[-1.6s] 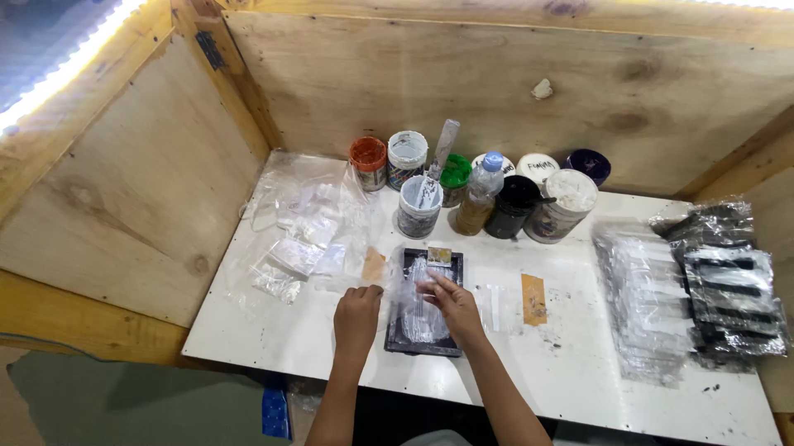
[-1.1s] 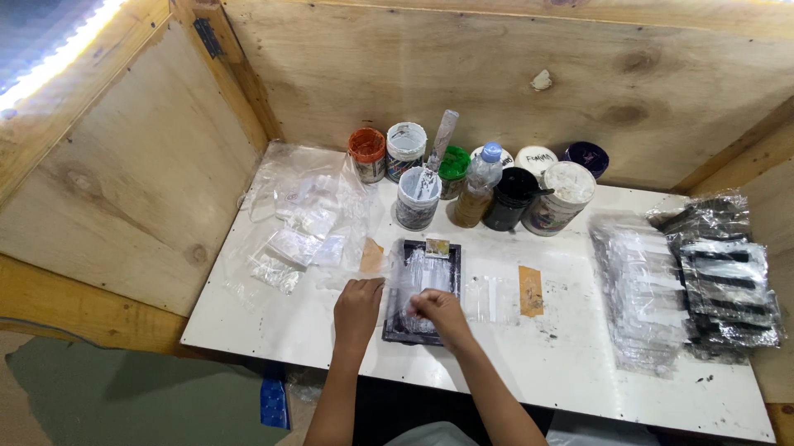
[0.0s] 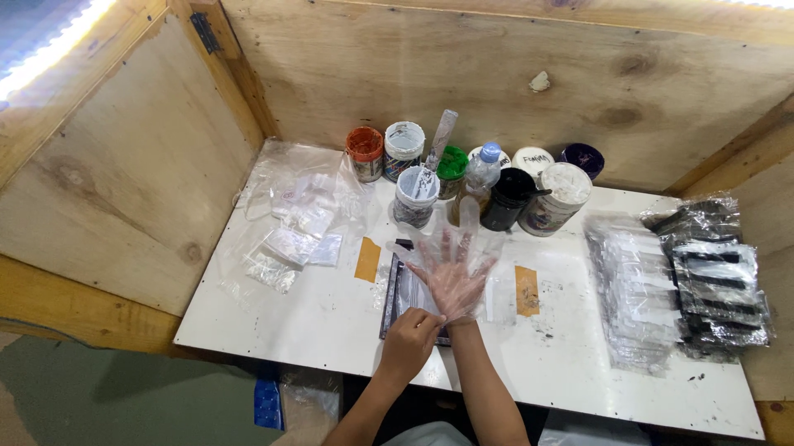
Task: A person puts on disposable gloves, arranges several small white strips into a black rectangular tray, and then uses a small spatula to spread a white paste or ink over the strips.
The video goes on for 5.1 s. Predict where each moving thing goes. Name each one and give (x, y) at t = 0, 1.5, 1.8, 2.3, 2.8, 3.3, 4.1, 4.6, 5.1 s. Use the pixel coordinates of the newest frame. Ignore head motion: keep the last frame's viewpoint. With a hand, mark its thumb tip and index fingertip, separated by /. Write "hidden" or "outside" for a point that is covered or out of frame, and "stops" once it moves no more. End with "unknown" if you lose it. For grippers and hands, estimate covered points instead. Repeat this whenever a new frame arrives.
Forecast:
left hand: (437, 323)/(440, 319) (348, 211)/(345, 213) (329, 205)/(327, 213) (362, 236)/(358, 236) (301, 261)/(301, 248) (329, 301)/(329, 295) (333, 278)/(335, 264) (347, 278)/(349, 271) (357, 284)/(351, 281)
right hand: (496, 256)/(468, 229) (486, 250)/(480, 249) (440, 247)/(443, 237) (409, 231)/(410, 226) (379, 280)/(378, 272) (349, 311)/(353, 310) (372, 291)/(390, 265) (373, 287)/(383, 257) (373, 279)/(385, 255)

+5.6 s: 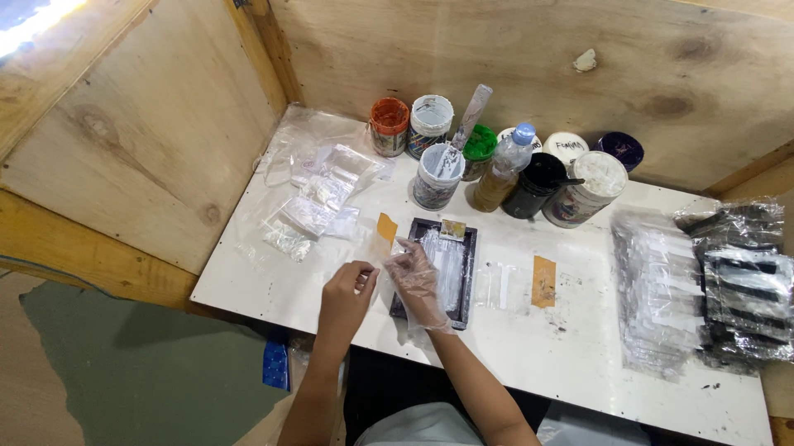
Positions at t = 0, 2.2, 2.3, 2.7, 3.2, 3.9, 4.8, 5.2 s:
small yellowish squeegee: (453, 230) (453, 230) (453, 230) (453, 230) (453, 230) (454, 228) (434, 292) (449, 273)
left hand: (377, 271)/(371, 270) (373, 227)/(364, 195) (310, 230)/(333, 189) (320, 243)/(336, 197) (301, 232)/(321, 189) (407, 251)/(404, 243) (409, 278)/(416, 253) (412, 275)/(419, 248)
right hand: (386, 260)/(397, 241) (353, 302)/(352, 287) (353, 299)/(353, 283) (361, 282)/(364, 261) (357, 304)/(356, 297) (452, 226)/(455, 207) (437, 296)/(446, 297) (447, 274)/(446, 285)

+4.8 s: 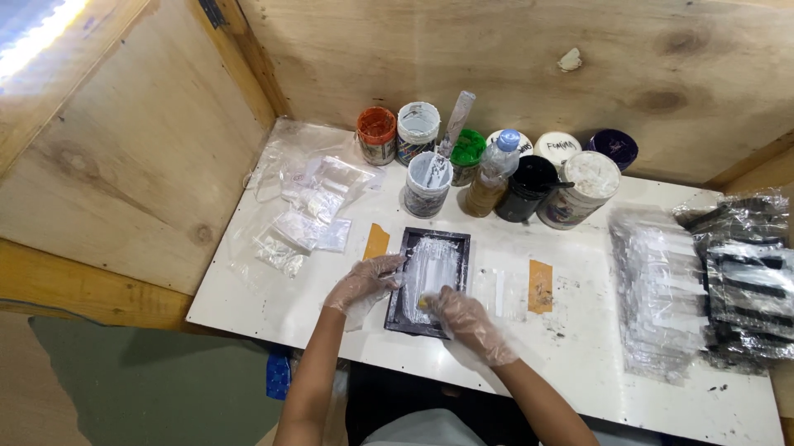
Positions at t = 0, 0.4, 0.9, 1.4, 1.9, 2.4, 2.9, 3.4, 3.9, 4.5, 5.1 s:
small yellowish squeegee: (427, 301) (437, 283) (451, 259) (439, 256) (436, 228) (433, 250) (429, 251) (433, 233) (433, 232) (431, 229) (429, 227)
left hand: (399, 289)/(406, 262) (401, 286)/(408, 258) (388, 277)/(387, 256) (394, 282)/(374, 239) (385, 281)/(386, 261) stops
right hand: (430, 305)/(439, 305) (436, 285)/(435, 295) (451, 266)/(456, 258) (437, 253)/(440, 254) (437, 224)/(435, 215) (444, 248)/(456, 230) (437, 242)/(441, 245) (445, 230)/(449, 235) (434, 232)/(429, 228) (426, 228)/(427, 218) (419, 225)/(424, 217)

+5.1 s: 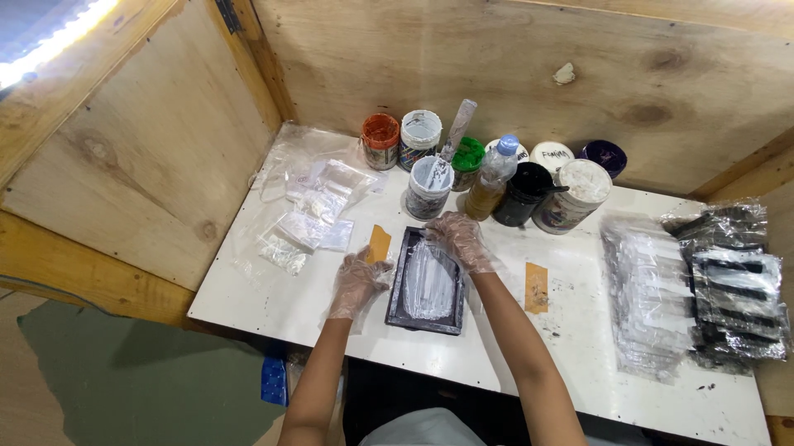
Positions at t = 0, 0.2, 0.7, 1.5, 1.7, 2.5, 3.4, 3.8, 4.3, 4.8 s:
black rectangular screen frame tray: (427, 280) (427, 280) (427, 280) (427, 280) (427, 280) (427, 280) (492, 266) (492, 271) (414, 282) (407, 276)
small yellowish squeegee: (433, 234) (434, 234) (437, 235) (437, 235) (437, 235) (437, 235) (513, 219) (510, 225) (420, 235) (415, 232)
left hand: (387, 287)/(389, 267) (387, 286)/(388, 267) (388, 286)/(389, 267) (388, 287)/(389, 267) (388, 286)/(389, 268) (388, 288)/(393, 265) (388, 286)/(392, 264) (386, 291)/(388, 275) (369, 284)/(368, 271) (371, 284)/(371, 270)
right hand: (424, 232)/(428, 224) (426, 232)/(430, 228) (466, 201)/(442, 208) (459, 249)/(460, 253) (464, 258)/(469, 257) (453, 270)/(463, 260) (523, 259)/(538, 246) (520, 265)/(536, 252) (439, 272)/(446, 254) (435, 258)/(444, 245)

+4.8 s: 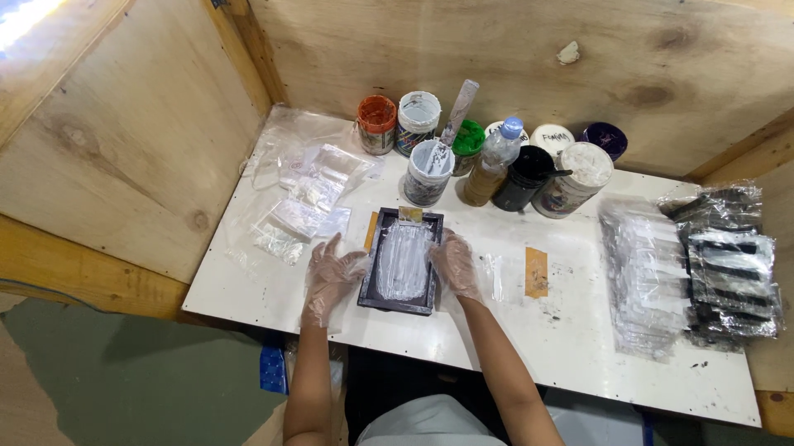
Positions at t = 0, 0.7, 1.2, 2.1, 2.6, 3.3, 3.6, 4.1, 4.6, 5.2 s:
small yellowish squeegee: (409, 216) (410, 216) (407, 226) (403, 289) (411, 249) (405, 267) (400, 290) (409, 236) (409, 222) (406, 261)
left hand: (366, 269)/(366, 255) (379, 276)/(378, 260) (374, 285)/(375, 259) stops
right hand: (430, 242)/(439, 228) (423, 225)/(429, 210) (404, 230)/(409, 226) (421, 285)/(423, 283) (415, 257)/(423, 255) (410, 268)/(411, 272) (403, 292)/(416, 295) (412, 235)/(408, 234) (412, 221)/(419, 221) (416, 263)/(427, 263)

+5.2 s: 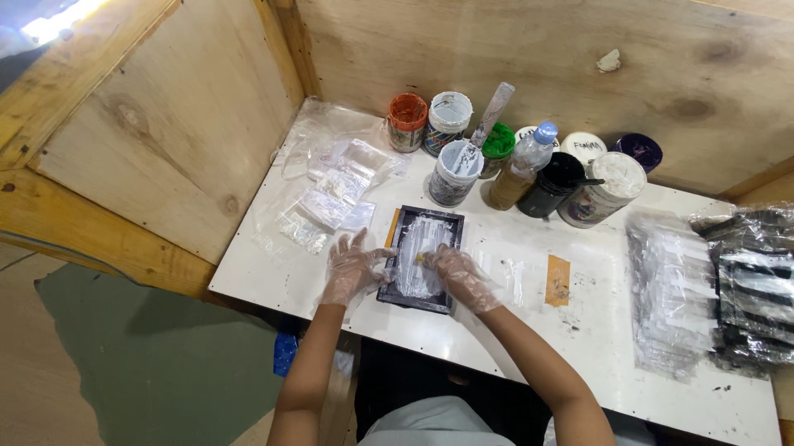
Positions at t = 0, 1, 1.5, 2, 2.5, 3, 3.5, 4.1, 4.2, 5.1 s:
black rectangular screen frame tray: (422, 259) (422, 259) (422, 259) (422, 259) (422, 259) (422, 259) (415, 258) (411, 259) (408, 259) (369, 253)
small yellowish squeegee: (424, 259) (425, 236) (427, 216) (426, 213) (432, 214) (432, 214) (426, 214) (422, 214) (420, 213) (375, 207)
left hand: (388, 278)/(392, 252) (385, 279)/(390, 254) (387, 279)/(391, 253) (386, 278)/(390, 253) (387, 282)/(392, 250) (413, 265)/(388, 221) (392, 265)/(385, 246) (382, 259)/(382, 250) (380, 260)/(379, 250) (341, 263)/(337, 252)
right hand: (434, 262)/(445, 262) (425, 240)/(423, 235) (429, 215)/(427, 206) (430, 211)/(433, 207) (496, 222)/(487, 211) (563, 266)/(550, 282) (536, 276)/(540, 287) (534, 277)/(534, 286) (533, 280)/(533, 289) (517, 277)/(527, 270)

